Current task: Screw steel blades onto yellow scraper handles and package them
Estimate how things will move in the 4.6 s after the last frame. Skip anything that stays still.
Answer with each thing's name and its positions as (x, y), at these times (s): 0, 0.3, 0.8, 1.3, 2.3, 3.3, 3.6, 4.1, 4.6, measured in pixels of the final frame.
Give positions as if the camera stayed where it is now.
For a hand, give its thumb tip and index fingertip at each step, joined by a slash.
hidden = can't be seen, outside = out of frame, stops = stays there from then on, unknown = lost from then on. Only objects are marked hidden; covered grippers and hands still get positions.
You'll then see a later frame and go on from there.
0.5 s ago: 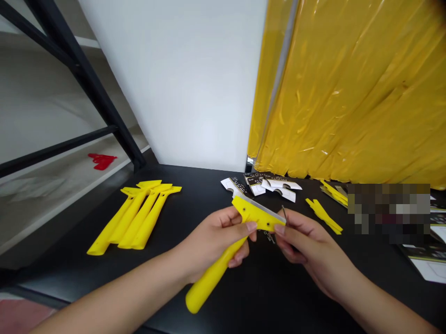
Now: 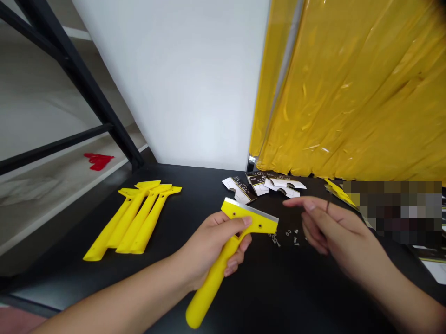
yellow scraper with steel blade: (229, 249) (229, 250) (229, 251) (233, 257) (234, 256) (229, 249) stops
screwdriver with dark red handle: (325, 215) (309, 223) (301, 239) (310, 228) (307, 236) (324, 203) (329, 205) (319, 208) (322, 210)
left hand: (252, 217)/(244, 245) (252, 217)/(244, 245) (252, 216)/(244, 246) (256, 223)/(249, 254) (256, 222)/(255, 256) (248, 213)/(242, 243) stops
right hand: (301, 203)/(286, 204) (300, 221)/(283, 219) (295, 238)/(290, 240) (276, 233)/(280, 239) (280, 234)/(279, 242) (314, 203)/(308, 193) (315, 200)/(325, 214) (303, 203)/(316, 219) (306, 206)/(316, 220)

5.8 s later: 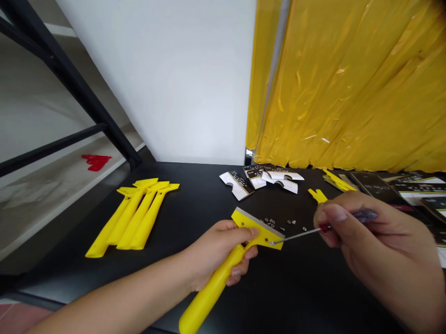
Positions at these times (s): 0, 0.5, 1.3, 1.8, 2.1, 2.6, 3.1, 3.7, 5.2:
yellow scraper with steel blade: (232, 260) (234, 261) (233, 262) (223, 253) (221, 250) stops
screwdriver with dark red handle: (329, 225) (324, 228) (311, 245) (297, 239) (291, 237) (285, 232) stops
small silver screw: (274, 243) (270, 242) (267, 239) (257, 227) (253, 222) stops
left hand: (262, 230)/(251, 251) (266, 232)/(255, 251) (264, 235)/(252, 255) (254, 219)/(242, 241) (254, 218)/(240, 238) stops
right hand: (321, 210)/(324, 227) (313, 215)/(319, 230) (312, 247)/(300, 248) unknown

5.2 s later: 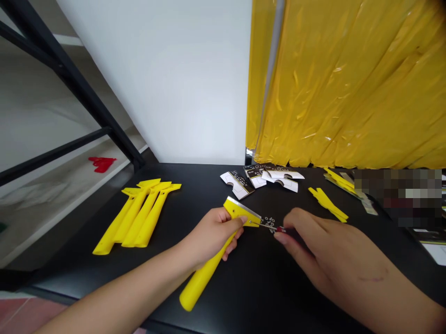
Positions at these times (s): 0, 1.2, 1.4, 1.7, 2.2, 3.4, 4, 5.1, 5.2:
yellow scraper with steel blade: (220, 247) (221, 247) (221, 247) (220, 247) (224, 238) (238, 259) (237, 257) (223, 231) (224, 230)
screwdriver with dark red handle: (282, 229) (282, 226) (281, 226) (281, 228) (333, 185) (312, 219) (310, 259) (316, 193) (317, 195)
small silver screw: (249, 221) (250, 220) (250, 220) (249, 220) (252, 214) (279, 251) (279, 249) (253, 205) (254, 205)
left hand: (252, 218)/(239, 233) (252, 219)/(240, 232) (252, 218)/(239, 232) (250, 216)/(239, 231) (242, 208)/(240, 216) (265, 236)/(266, 245) (266, 233)/(264, 234) (237, 197)/(234, 206) (238, 199)/(235, 207)
right hand: (282, 234)/(290, 240) (282, 232)/(288, 233) (283, 229)/(287, 232) (281, 230)/(299, 246) (338, 192)/(323, 175) (285, 222)/(288, 231) (268, 216)/(265, 229) (311, 189)/(295, 183) (309, 195)/(294, 188)

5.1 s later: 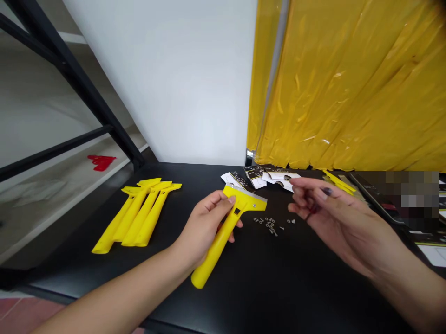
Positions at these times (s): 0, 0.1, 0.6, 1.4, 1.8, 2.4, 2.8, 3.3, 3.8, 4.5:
small silver screw: (255, 205) (256, 204) (261, 208) (261, 212) stops
left hand: (239, 197)/(235, 206) (240, 198)/(237, 207) (245, 200)/(241, 209) (245, 201)/(240, 210) stops
right hand: (312, 189)/(296, 184) (311, 196)/(295, 189) (303, 187)/(309, 203) (318, 175)/(316, 190) (312, 173)/(310, 190) (313, 174)/(313, 190) (312, 174)/(311, 188) (311, 173)/(312, 189) (310, 174)/(311, 190) (307, 182)/(310, 195)

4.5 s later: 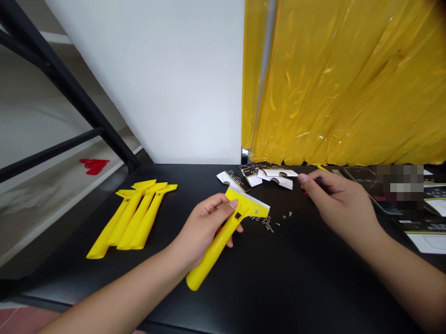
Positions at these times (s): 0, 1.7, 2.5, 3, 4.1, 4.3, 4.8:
yellow scraper with steel blade: (224, 232) (246, 275) (248, 276) (249, 276) (244, 269) (231, 254) (224, 243)
screwdriver with dark red handle: (307, 186) (317, 219) (306, 222) (303, 225) (290, 225) (287, 225) (278, 219)
small silver screw: (256, 211) (289, 272) (292, 273) (292, 274) (282, 259) (266, 234) hidden
small silver screw: hidden (271, 237) (265, 241) (266, 242) (251, 222) (249, 219) (242, 209)
left hand: (242, 202)/(236, 210) (267, 246)/(276, 252) (269, 247)/(275, 253) (269, 246)/(277, 254) (266, 239)/(264, 246) (256, 223)/(249, 230) (248, 211)/(242, 219)
right hand: (300, 178)/(303, 190) (329, 201)/(320, 212) (306, 206)/(305, 218) (300, 209)/(301, 223) unknown

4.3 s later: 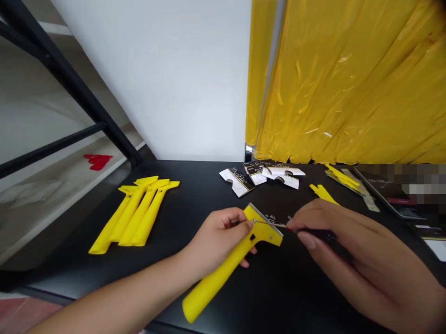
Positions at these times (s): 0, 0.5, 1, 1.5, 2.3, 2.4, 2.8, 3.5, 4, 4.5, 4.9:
yellow scraper with steel blade: (233, 256) (227, 245) stops
screwdriver with dark red handle: (296, 229) (285, 221) (285, 223) (281, 222) (282, 226) (282, 224) (284, 226) (282, 224) stops
small silver screw: (254, 221) (246, 210) (244, 209) (245, 209) (246, 211) (244, 209) stops
left hand: (260, 224)/(253, 231) (251, 211)/(245, 219) (250, 212)/(246, 219) (250, 213)/(245, 220) (249, 211)/(245, 219) (250, 212)/(245, 220) (249, 212)/(245, 220) (250, 212)/(245, 219) (249, 213)/(245, 219) (249, 212)/(245, 217) (250, 213)/(248, 216)
right hand: (303, 236)/(290, 236) (288, 226)/(290, 230) (286, 229)/(289, 229) (286, 230)/(289, 229) stops

